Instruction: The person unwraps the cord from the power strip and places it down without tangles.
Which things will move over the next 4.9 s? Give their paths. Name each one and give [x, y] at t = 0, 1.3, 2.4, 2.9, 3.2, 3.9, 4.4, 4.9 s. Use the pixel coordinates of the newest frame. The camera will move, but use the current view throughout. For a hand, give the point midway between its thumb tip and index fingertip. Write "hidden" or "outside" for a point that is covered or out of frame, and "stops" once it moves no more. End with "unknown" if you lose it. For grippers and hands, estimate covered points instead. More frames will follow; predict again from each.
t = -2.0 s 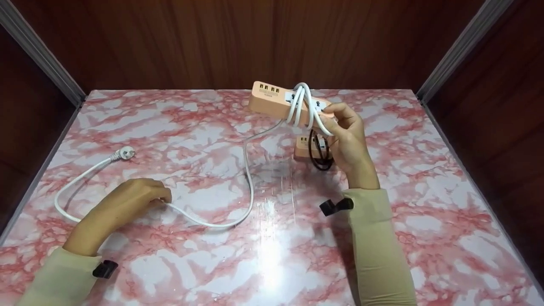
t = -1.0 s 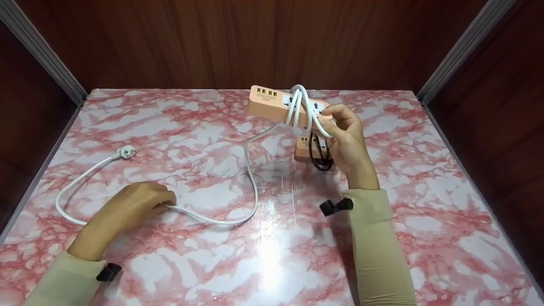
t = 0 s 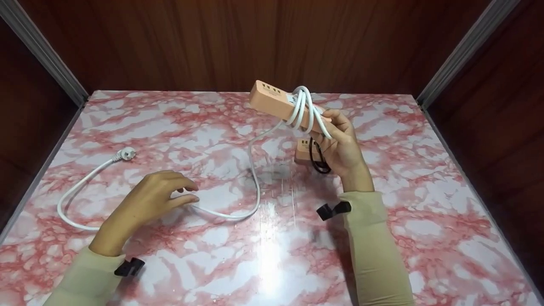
peach power strip with white cord: [292, 109] [295, 107] [294, 104] [295, 102] [295, 103] [287, 121] [279, 134] [280, 127]
left hand: [202, 194] [244, 150] [257, 143] [256, 143] [254, 147] [247, 139] [238, 116] [233, 102]
right hand: [326, 115] [329, 114] [330, 114] [330, 111] [329, 112] [324, 124] [314, 134] [313, 129]

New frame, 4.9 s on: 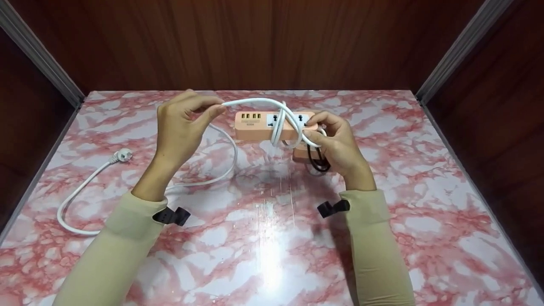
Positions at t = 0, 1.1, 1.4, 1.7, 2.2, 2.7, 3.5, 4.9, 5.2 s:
peach power strip with white cord: [277, 126] [289, 109] [288, 110] [287, 110] [289, 110] [287, 112] [288, 111] [286, 114] [286, 115]
left hand: [228, 102] [201, 158] [191, 168] [189, 176] [192, 184] [195, 180] [221, 161] [239, 142] [233, 126]
right hand: [311, 128] [321, 116] stops

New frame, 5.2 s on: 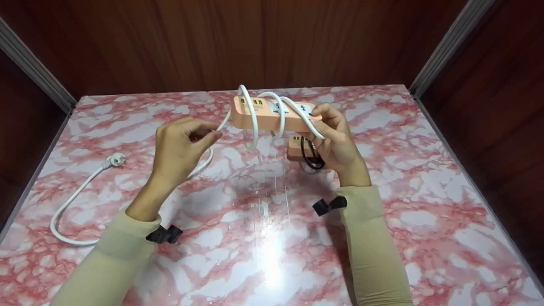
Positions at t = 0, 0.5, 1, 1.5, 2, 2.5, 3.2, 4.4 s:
left hand: [224, 127] [218, 108] [214, 109] [206, 129] [189, 153] [178, 175] [170, 191] [174, 198]

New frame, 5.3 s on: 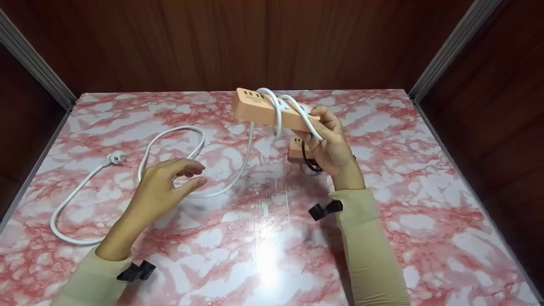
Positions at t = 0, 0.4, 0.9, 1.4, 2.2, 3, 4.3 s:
peach power strip with white cord: [277, 111] [275, 112] [275, 112] [273, 113] [275, 115] [275, 123] [274, 119]
left hand: [209, 172] [230, 162] [248, 155] [254, 152] [248, 153] [229, 133] [212, 139]

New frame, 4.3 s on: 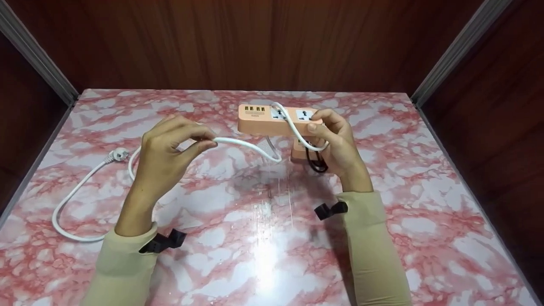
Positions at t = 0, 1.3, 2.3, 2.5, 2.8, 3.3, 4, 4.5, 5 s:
left hand: [220, 138] [201, 209] [198, 206] [203, 195] [223, 176] [250, 164] [254, 162] [246, 147] [234, 118]

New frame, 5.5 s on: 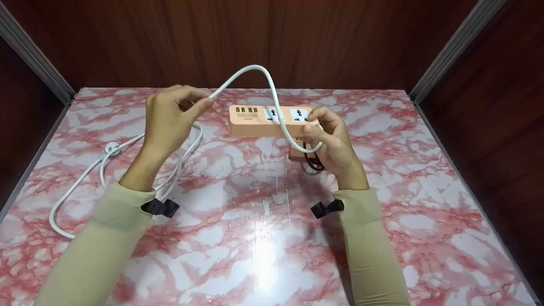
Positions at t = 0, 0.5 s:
left hand: [216, 95] [202, 89]

